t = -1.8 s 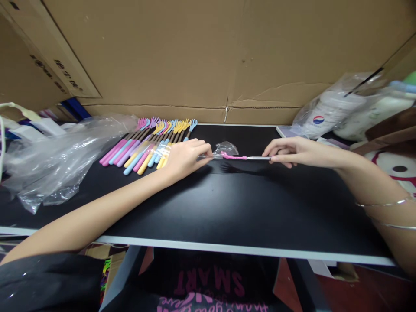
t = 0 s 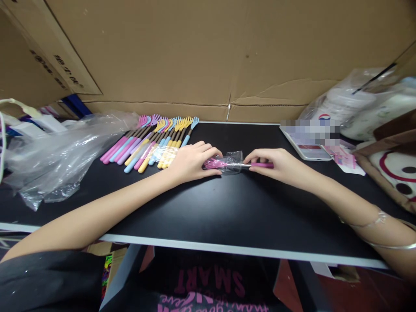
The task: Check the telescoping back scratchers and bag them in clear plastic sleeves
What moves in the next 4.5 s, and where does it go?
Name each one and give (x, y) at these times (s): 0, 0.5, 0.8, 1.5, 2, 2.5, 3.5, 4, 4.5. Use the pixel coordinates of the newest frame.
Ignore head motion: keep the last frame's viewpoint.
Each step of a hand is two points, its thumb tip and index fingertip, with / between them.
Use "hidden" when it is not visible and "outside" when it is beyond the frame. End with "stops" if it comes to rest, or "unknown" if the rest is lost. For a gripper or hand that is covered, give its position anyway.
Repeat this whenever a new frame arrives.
pink telescoping back scratcher: (239, 165) (245, 153) (244, 153) (239, 158) (237, 157) (235, 156) (233, 155) (236, 152) (238, 149)
clear plastic sleeve: (203, 160) (210, 150) (209, 148) (212, 158) (213, 156) (214, 156) (217, 156) (218, 153) (222, 149)
left hand: (223, 172)/(218, 157) (212, 163)/(212, 141) (211, 156)/(210, 143) (220, 165)/(220, 152) (210, 156)/(215, 147) (213, 160)/(215, 149) (213, 158)/(216, 149) (215, 161)/(218, 139) (206, 151)/(208, 140)
right hand: (249, 168)/(245, 166) (256, 160)/(252, 155) (256, 158)/(256, 154) (249, 162)/(251, 154) (249, 162)/(250, 152) (252, 159)/(249, 154) (250, 162)/(250, 160) (251, 158)/(253, 156) (256, 153)/(261, 150)

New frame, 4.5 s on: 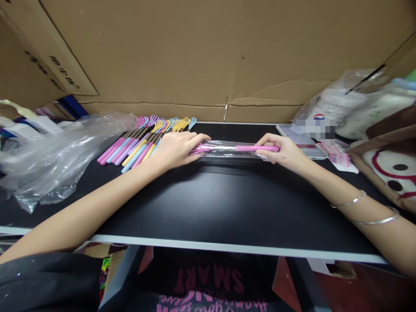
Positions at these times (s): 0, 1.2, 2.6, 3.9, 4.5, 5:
pink telescoping back scratcher: (235, 148) (225, 148) (222, 149) (232, 141) (224, 155) (223, 154)
clear plastic sleeve: (220, 149) (221, 146) (217, 149) (232, 142) (223, 153) (222, 151)
left hand: (204, 151)/(205, 140) (201, 150)/(204, 140) (206, 156)/(205, 152) (223, 133)/(224, 132) (217, 151)/(226, 146) (222, 181)/(226, 172)
right hand: (252, 152)/(257, 149) (260, 140)/(257, 144) (260, 144)/(247, 142) (259, 154)/(247, 157) (236, 179)/(231, 180) (233, 186)/(235, 187)

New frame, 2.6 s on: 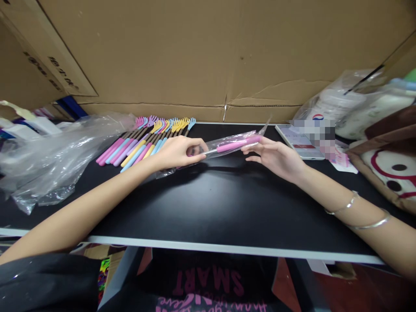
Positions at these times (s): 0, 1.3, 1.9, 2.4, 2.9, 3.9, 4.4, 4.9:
pink telescoping back scratcher: (221, 149) (231, 141) (222, 155) (221, 154) (223, 151) (223, 154) (222, 153) (221, 150)
clear plastic sleeve: (216, 149) (231, 142) (222, 153) (221, 152) (222, 150) (221, 151) (221, 150) (220, 146)
left hand: (205, 156)/(204, 153) (222, 134)/(223, 133) (216, 152)/(225, 147) (221, 181)/(225, 173) (227, 178)/(222, 177) (224, 176)/(217, 176) (224, 179)/(226, 174) (218, 178)/(224, 170)
right hand: (259, 145)/(246, 142) (257, 155)/(245, 157) (235, 179)/(230, 180) (232, 186)/(234, 187) (236, 182)/(239, 184) (229, 177)/(234, 175) (231, 174)/(231, 174) (236, 170)/(230, 169)

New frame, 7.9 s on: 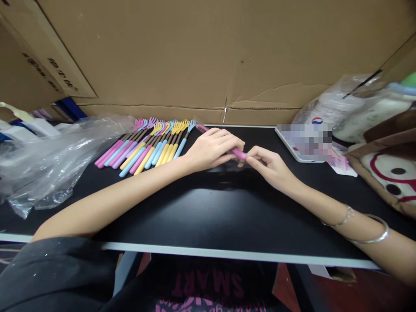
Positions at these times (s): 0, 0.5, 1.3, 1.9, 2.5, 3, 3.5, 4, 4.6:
pink telescoping back scratcher: (222, 144) (226, 134) (241, 134) (232, 133) (232, 136) (232, 133) (232, 125) stops
clear plastic sleeve: (221, 143) (225, 134) (237, 135) (229, 133) (230, 136) (230, 133) (231, 126) stops
left hand: (240, 155)/(238, 151) (252, 141)/(253, 138) (216, 131)/(216, 126) (203, 133)/(206, 132) (202, 136)/(206, 134) (205, 139)/(208, 134) (209, 137)/(212, 128) (210, 136)/(211, 126) (173, 136)/(173, 127)
right hand: (244, 158)/(243, 164) (258, 143)/(256, 148) (273, 126)/(276, 143) (255, 129)/(259, 140) (254, 133)/(262, 130) (250, 141)/(246, 137) (247, 138)/(246, 129) (247, 139)/(242, 134) (215, 176)/(208, 172)

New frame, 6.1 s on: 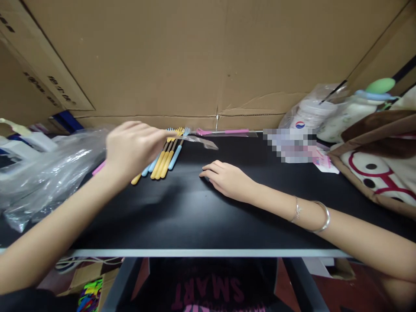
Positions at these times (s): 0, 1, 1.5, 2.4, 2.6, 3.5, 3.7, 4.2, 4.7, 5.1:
clear plastic sleeve: (179, 138) (211, 162) (217, 152) (218, 144) (217, 141) (219, 157) (218, 155) (224, 146) (219, 143) (218, 150)
left hand: (163, 137)/(171, 135) (205, 163)/(206, 162) (195, 154)/(198, 153) (186, 136)/(184, 137) (187, 133)/(184, 131) (218, 159)/(220, 155) (221, 168)/(224, 146) (207, 155)/(213, 131) (205, 157)/(211, 138) (208, 162)/(212, 143)
right hand: (210, 179)/(202, 177) (218, 167)/(216, 162) (237, 152)/(233, 152) (243, 145)/(244, 144) (242, 143)/(244, 140) (219, 163)/(221, 153) (222, 158)/(225, 147) (231, 146)/(235, 134) (228, 144)/(234, 136) (222, 153)/(224, 146)

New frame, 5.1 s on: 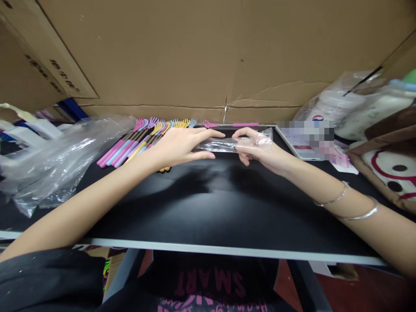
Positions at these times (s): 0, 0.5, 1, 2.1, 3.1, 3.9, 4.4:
clear plastic sleeve: (228, 144) (227, 144) (227, 151) (193, 116) (193, 123) (199, 116) (223, 152)
blue telescoping back scratcher: (184, 141) (184, 141) (184, 141) (183, 141) (200, 143) (217, 140) (244, 155)
left hand: (216, 156)/(221, 136) (211, 153)/(217, 140) (211, 159)/(220, 145) (186, 121)/(190, 117) (188, 127)/(189, 122) (190, 124)/(194, 119) (211, 154)/(215, 146)
right hand: (233, 147)/(234, 140) (237, 149)/(238, 141) (231, 151)/(231, 145) (186, 151)/(181, 147) (198, 152)/(197, 147) (225, 149)/(217, 143) (253, 169)/(248, 164)

